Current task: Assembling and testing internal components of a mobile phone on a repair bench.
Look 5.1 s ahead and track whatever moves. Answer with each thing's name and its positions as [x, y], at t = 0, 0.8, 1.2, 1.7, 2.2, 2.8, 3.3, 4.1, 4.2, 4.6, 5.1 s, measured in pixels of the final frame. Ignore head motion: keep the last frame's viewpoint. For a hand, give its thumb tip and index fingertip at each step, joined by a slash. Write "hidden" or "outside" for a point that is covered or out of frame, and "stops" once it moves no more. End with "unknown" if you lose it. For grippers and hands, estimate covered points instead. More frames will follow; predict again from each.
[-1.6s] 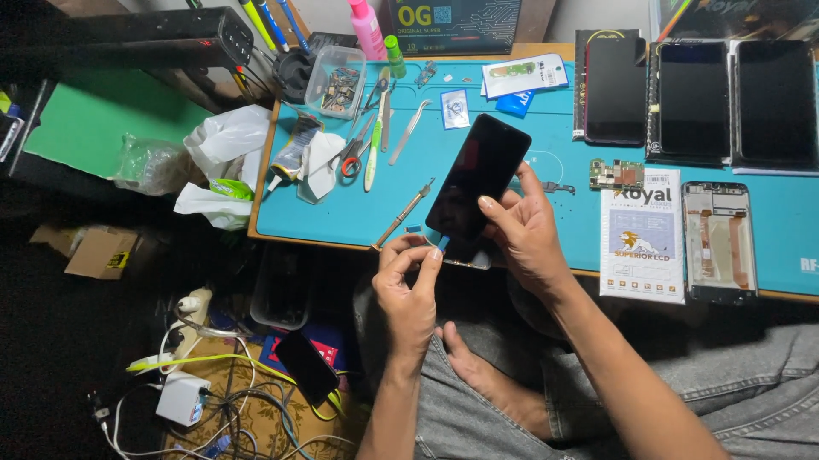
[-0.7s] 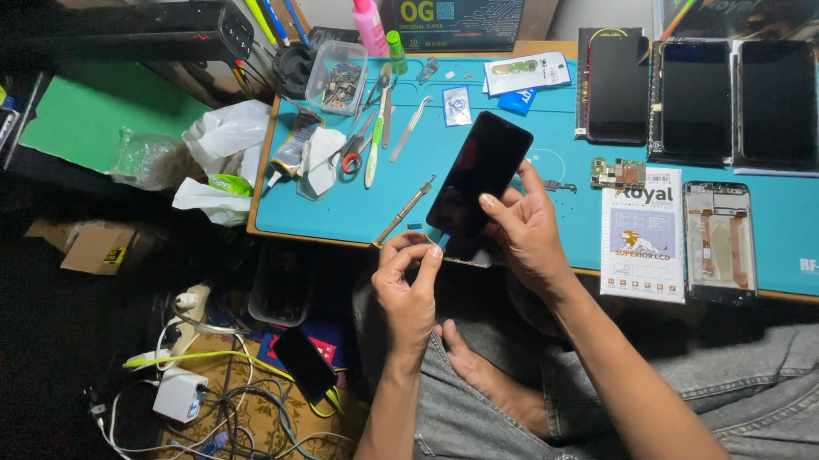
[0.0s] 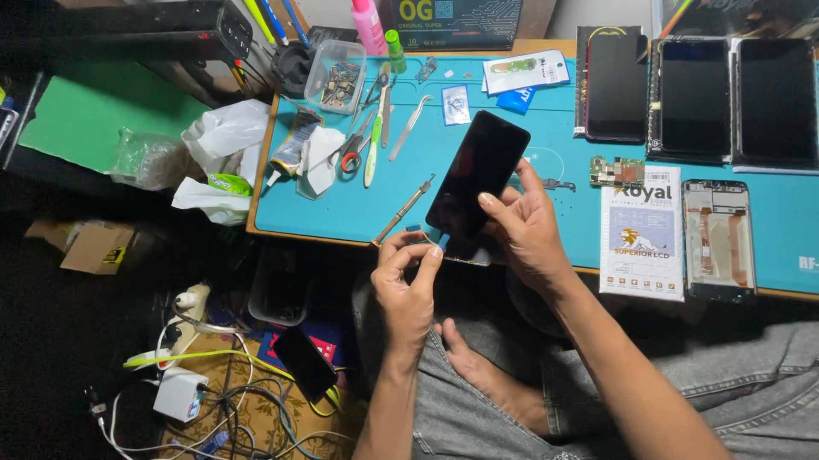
black smartphone with back cover off: [479, 175] [479, 176] [481, 176] [482, 176] [490, 167] [510, 184] [521, 185] [697, 186] [712, 183] [751, 183] [759, 189]
charging cable with blue plug: [443, 240] [443, 242] [442, 241] [445, 241] [428, 245] [282, 384] hidden hidden hidden hidden hidden
silver phone battery with yellow edges: hidden hidden hidden hidden hidden hidden hidden [699, 204] [717, 200] [756, 200] [757, 205]
green phone motherboard with copper shield: hidden hidden hidden hidden hidden hidden hidden [698, 132] [713, 127] [752, 125] [754, 132]
left hand: [442, 250]/[442, 250] [441, 248]/[442, 251] [441, 249]/[443, 251] [443, 249]/[444, 251] [426, 252]/[429, 253] [279, 396]/[288, 385] [287, 364]/[277, 354] [758, 153]/[768, 143] [781, 146]/[792, 135] outside [805, 148]/outside
right hand: [481, 196]/[494, 154] [483, 197]/[498, 153] [482, 196]/[498, 153] [482, 198]/[499, 155] [495, 190]/[514, 154] [528, 202]/[529, 173] [539, 206]/[539, 182] [764, 135]/[687, 151] [776, 128]/[704, 145] [807, 135]/[736, 153] [816, 136]/[735, 155]

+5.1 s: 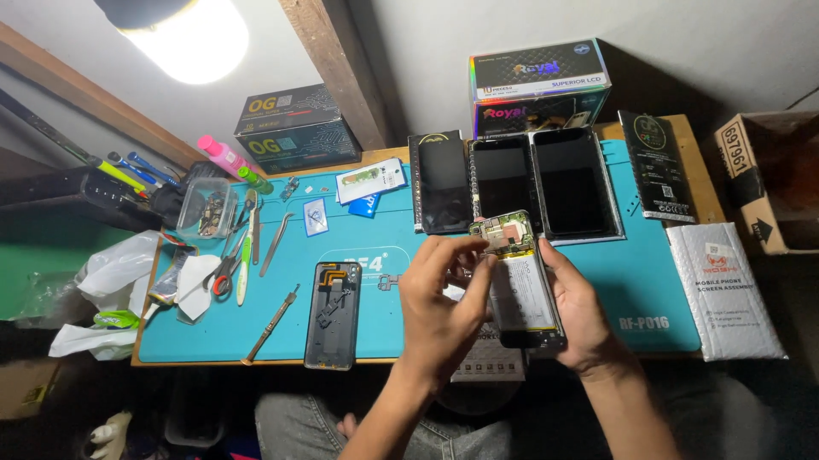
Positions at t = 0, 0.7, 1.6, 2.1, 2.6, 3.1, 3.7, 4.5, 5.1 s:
black smartphone with back cover off: [521, 280] [521, 279] [522, 281] [522, 280] [520, 284] [517, 290] [516, 288] [510, 301] [506, 310]
silver phone battery with yellow edges: [522, 294] [527, 290] [526, 293] [528, 294] [529, 300] [522, 305] [525, 304] [523, 319] [526, 321]
green phone motherboard with copper shield: [505, 234] [507, 231] [506, 234] [508, 233] [504, 234] [503, 239] [501, 239] [496, 262] [493, 261]
left hand: [498, 257]/[495, 247] [491, 260]/[498, 258] [497, 266]/[490, 248] [500, 268]/[501, 254] [516, 257]/[521, 256] [517, 264]/[512, 260] [500, 266]/[501, 247] [451, 259]/[455, 228] [439, 278]/[448, 246]
right hand: [545, 234]/[500, 252] [551, 231]/[500, 248] [548, 228]/[499, 247] [552, 232]/[505, 248] [545, 234]/[507, 247] [528, 248]/[491, 254] [538, 242]/[504, 262] [497, 300]/[480, 268] [497, 310]/[492, 265]

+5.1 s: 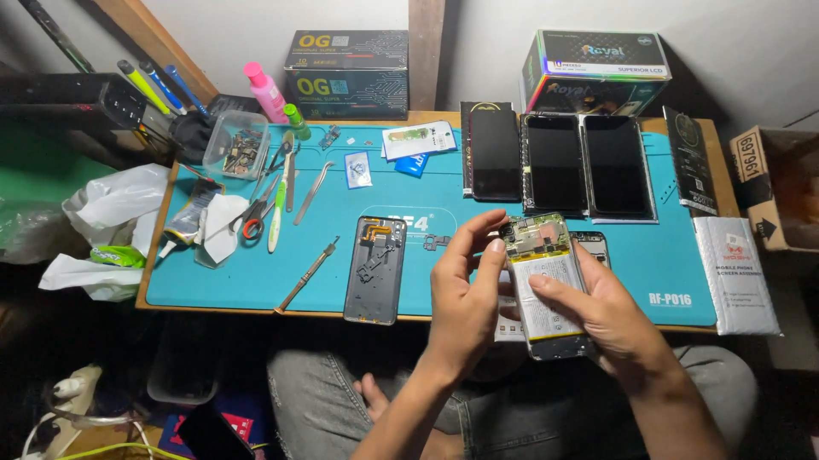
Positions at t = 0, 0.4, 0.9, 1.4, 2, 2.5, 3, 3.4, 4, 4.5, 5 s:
black smartphone with back cover off: [548, 285] [547, 268] [563, 260] [646, 261] [583, 266] [583, 291] [582, 289] [696, 286] [678, 274] stops
silver phone battery with yellow edges: [550, 298] [545, 278] [490, 274] [546, 288] hidden hidden [531, 307] stops
green phone motherboard with copper shield: [537, 235] [544, 218] [568, 212] [664, 214] [580, 218] [575, 234] [527, 210] [521, 245] [554, 249] [522, 253] [524, 255]
left hand: [499, 248]/[507, 215] [507, 266]/[501, 226] [481, 272]/[496, 251] [533, 308]/[546, 272] [550, 270]/[552, 231] [569, 257]/[570, 220] [508, 206]/[525, 203] [520, 253]/[518, 237] [548, 281]/[542, 232] [501, 255]/[498, 233] [506, 258]/[503, 240]
right hand: [541, 284]/[532, 240] [563, 253]/[533, 226] [592, 241]/[546, 221] [691, 243]/[639, 209] [626, 238]/[572, 223] [584, 259]/[558, 218] [584, 272]/[582, 228] [693, 281]/[709, 242] [671, 259]/[695, 229] [532, 260]/[528, 248] [519, 268]/[523, 243]

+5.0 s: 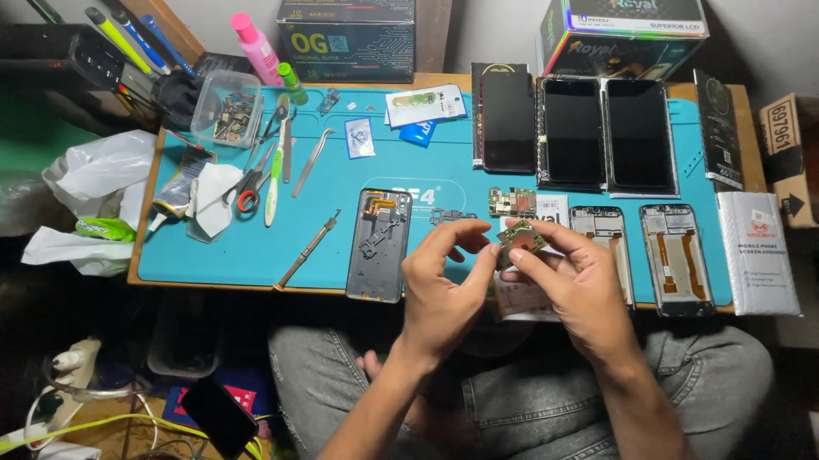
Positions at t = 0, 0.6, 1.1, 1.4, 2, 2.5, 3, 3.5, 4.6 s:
green phone motherboard with copper shield: [518, 240] [519, 238] [511, 247] [515, 241] [519, 237] [519, 239] [528, 244] [493, 251] [340, 271]
tiny black camera module: hidden hidden hidden hidden hidden hidden [449, 256] [287, 262] [239, 272]
left hand: [498, 245]/[495, 226] [503, 251]/[510, 245] [499, 257]/[501, 252] [500, 252]/[501, 248] [507, 248]/[510, 246] [503, 249]/[507, 254] [451, 260]/[451, 256] [291, 272]/[285, 263] [306, 293]/[299, 288]
right hand: [513, 254]/[517, 227] [516, 248]/[521, 226] [514, 256]/[516, 234] [516, 249]/[517, 228] [511, 248]/[520, 227] [521, 241]/[529, 227] [525, 246]/[537, 227] [507, 259]/[509, 238] [350, 273]/[361, 257]

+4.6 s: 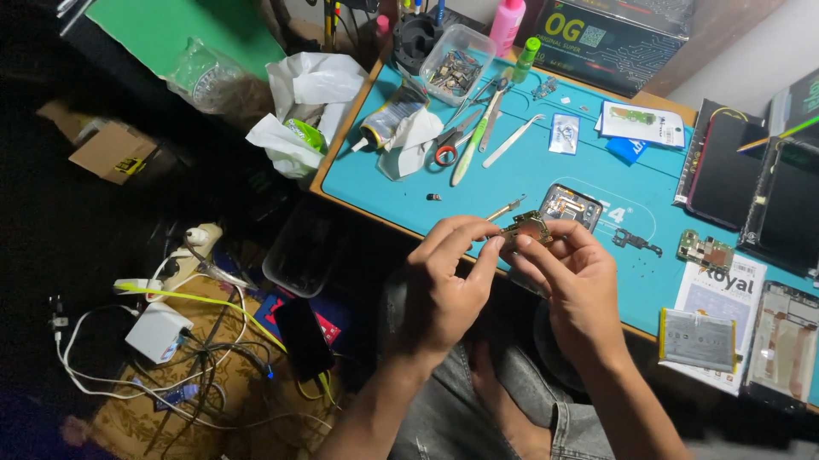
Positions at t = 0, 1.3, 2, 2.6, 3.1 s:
green phone motherboard with copper shield: [526, 231] [515, 222] [508, 193] [513, 198] [511, 202]
left hand: [498, 239]/[499, 231] [489, 230]/[492, 226] [482, 209]/[485, 214] [487, 209]/[481, 187] [491, 209]/[493, 197]
right hand: [523, 238]/[533, 228] [510, 233]/[525, 225] [501, 202]/[512, 194] [518, 199]/[529, 192] [515, 202]/[522, 197]

